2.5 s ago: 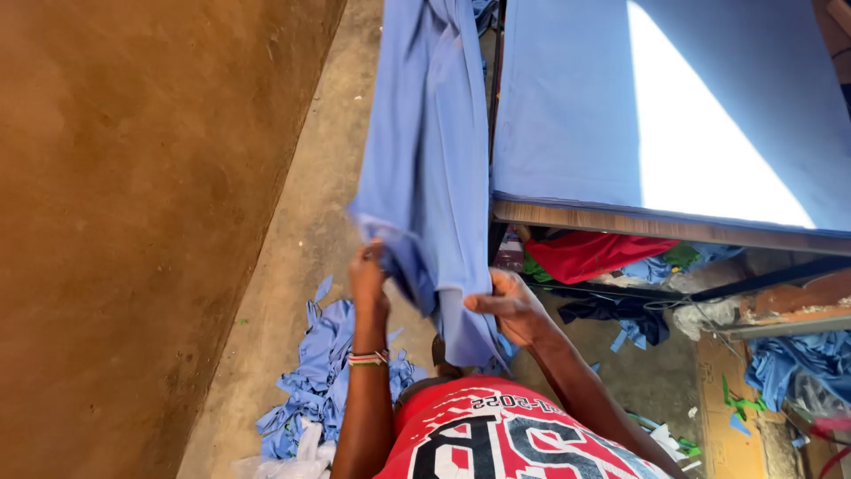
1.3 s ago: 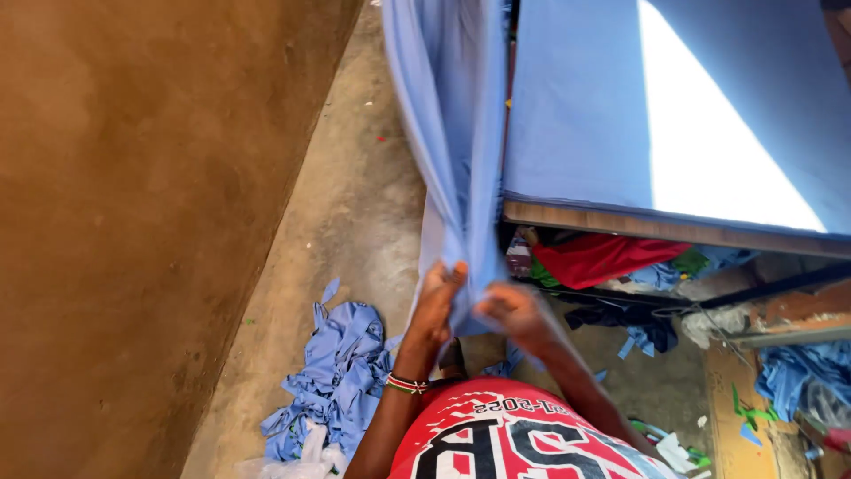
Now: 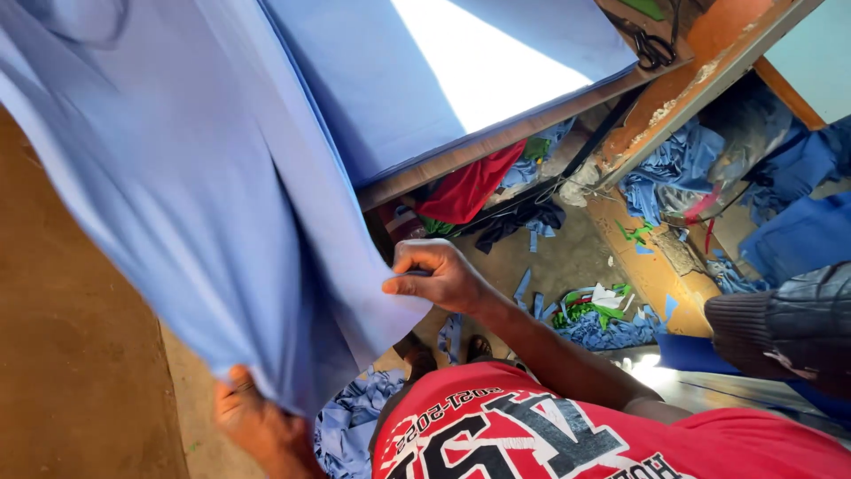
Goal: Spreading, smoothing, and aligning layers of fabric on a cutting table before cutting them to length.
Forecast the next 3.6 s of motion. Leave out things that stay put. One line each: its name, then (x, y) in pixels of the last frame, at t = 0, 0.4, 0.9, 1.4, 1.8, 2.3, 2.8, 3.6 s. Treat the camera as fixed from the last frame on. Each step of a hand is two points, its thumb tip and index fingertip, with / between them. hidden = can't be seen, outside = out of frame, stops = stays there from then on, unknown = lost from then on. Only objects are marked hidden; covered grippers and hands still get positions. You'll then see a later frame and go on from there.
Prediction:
light blue fabric sheet: (213, 186) (240, 152) (260, 175) (207, 189) (255, 160) (285, 204) (284, 229) (299, 204)
left hand: (237, 366)/(249, 371) (313, 338)/(322, 368) unknown
right hand: (385, 290)/(401, 290) (350, 337)/(359, 329) (364, 263)/(367, 265) (394, 237)/(398, 237) (337, 332)/(341, 330) (345, 307)/(346, 306) (340, 305)/(338, 304) (333, 322)/(326, 319)

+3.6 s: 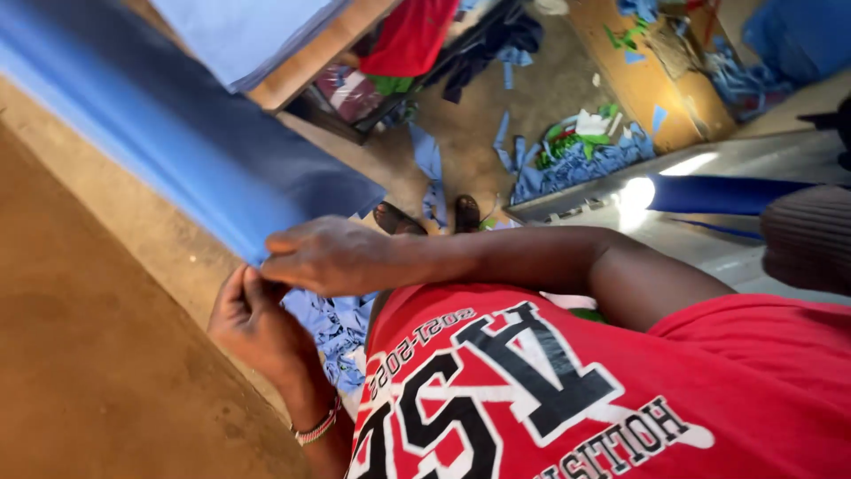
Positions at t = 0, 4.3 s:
light blue fabric sheet: (166, 133) outside
left hand: (252, 272)/(255, 265) (186, 115)/(187, 118)
right hand: (276, 277)/(267, 275) outside

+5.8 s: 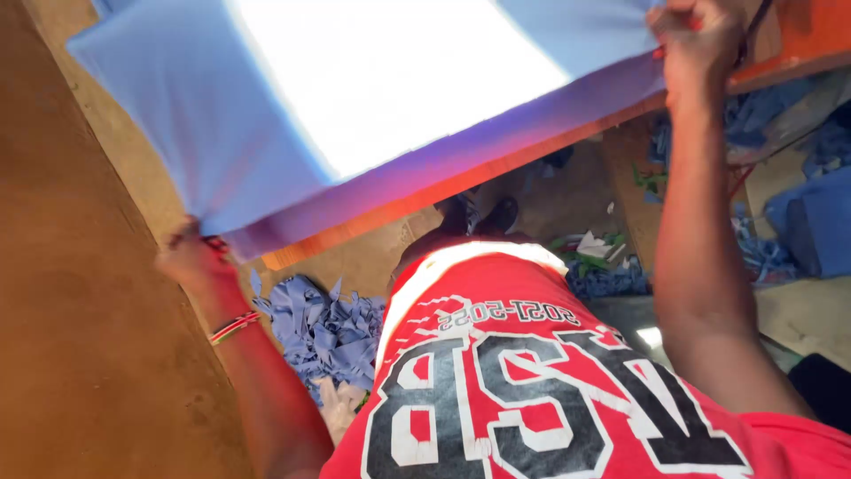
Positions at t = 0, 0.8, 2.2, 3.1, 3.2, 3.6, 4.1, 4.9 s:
light blue fabric sheet: (366, 87) (375, 109) outside outside outside outside outside outside
left hand: (189, 227)/(190, 227) (230, 244)/(228, 248) outside/(615, 28) outside/(632, 4) outside/(631, 5) outside/(588, 22) outside/(628, 5) outside/(634, 2)

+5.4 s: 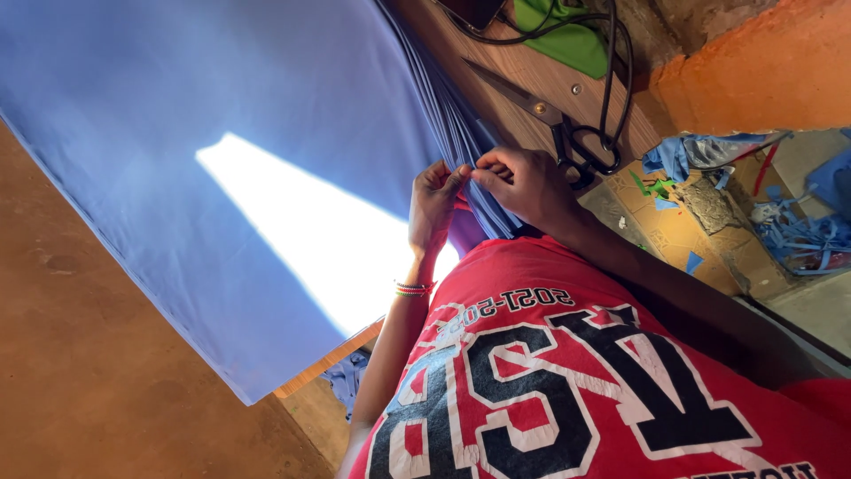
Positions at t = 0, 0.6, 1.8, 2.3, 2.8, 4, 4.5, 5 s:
light blue fabric sheet: (226, 173) (231, 175) (234, 176) (237, 178) (235, 182) (232, 192) (233, 195) (255, 226)
left hand: (470, 165)/(467, 180) (471, 167)/(468, 182) (466, 165)/(469, 180) (466, 167)/(470, 180) (464, 170)/(469, 180) (466, 168)/(473, 180) (469, 170)/(473, 182) (481, 165)/(487, 169)
right hand: (478, 171)/(481, 167) (480, 173)/(482, 164) (474, 179)/(479, 169) (480, 175)/(479, 169) (482, 176)/(480, 168) (477, 174)/(478, 173) (497, 168)/(495, 155) (506, 179)/(489, 164)

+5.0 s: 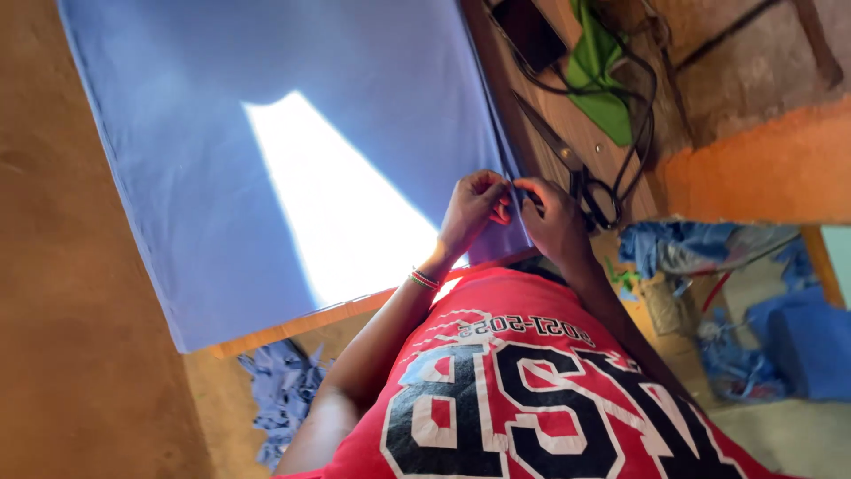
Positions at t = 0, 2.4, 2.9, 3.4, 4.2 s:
light blue fabric sheet: (293, 153) (269, 183) stops
light blue fabric sheet: hidden hidden (66, 250) (89, 321) (130, 380)
left hand: (506, 183)/(510, 189) (207, 329)/(209, 316) (203, 352)/(205, 329) (191, 367)/(211, 353) (145, 464)/(153, 449)
right hand: (527, 200)/(516, 183) (420, 359)/(416, 351) (171, 261)/(177, 224) (166, 447)/(158, 420) (256, 445)/(262, 403)

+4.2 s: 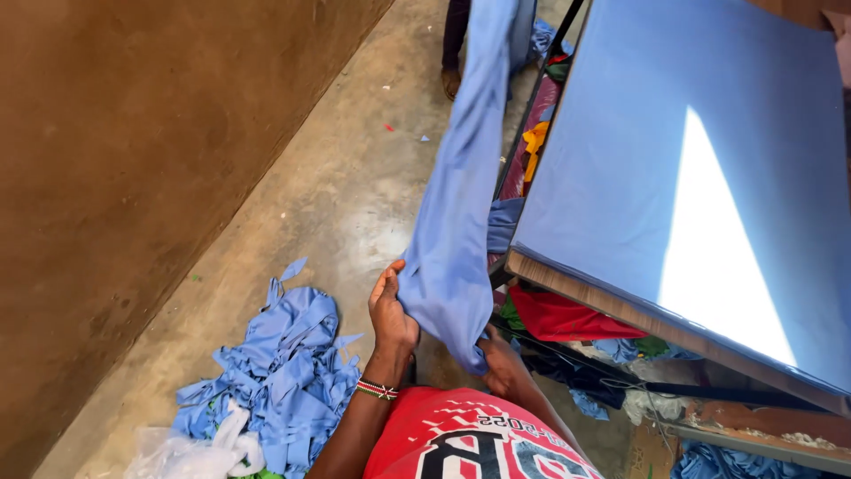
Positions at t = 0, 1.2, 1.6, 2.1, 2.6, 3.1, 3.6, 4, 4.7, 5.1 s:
light blue fabric sheet: (459, 200) (450, 178) (450, 145) (465, 140) (485, 181) (504, 168) (506, 184) (492, 145) (510, 147) (536, 154)
left hand: (393, 270)/(399, 265) (359, 218)/(364, 219) (350, 205)/(352, 201) (454, 302)/(462, 293) (397, 264)/(389, 258) (490, 261)/(485, 259) (415, 256)/(413, 263) (462, 253)/(464, 256) (500, 268)/(497, 271) (511, 287)/(511, 290)
right hand: (473, 343)/(482, 314) (493, 375)/(498, 358) (483, 376)/(493, 389) (463, 314)/(465, 308) (541, 314)/(561, 300) (491, 313)/(490, 320) (592, 312)/(589, 311) (507, 289)/(507, 293) (532, 283)/(531, 280) (528, 303)/(525, 297)

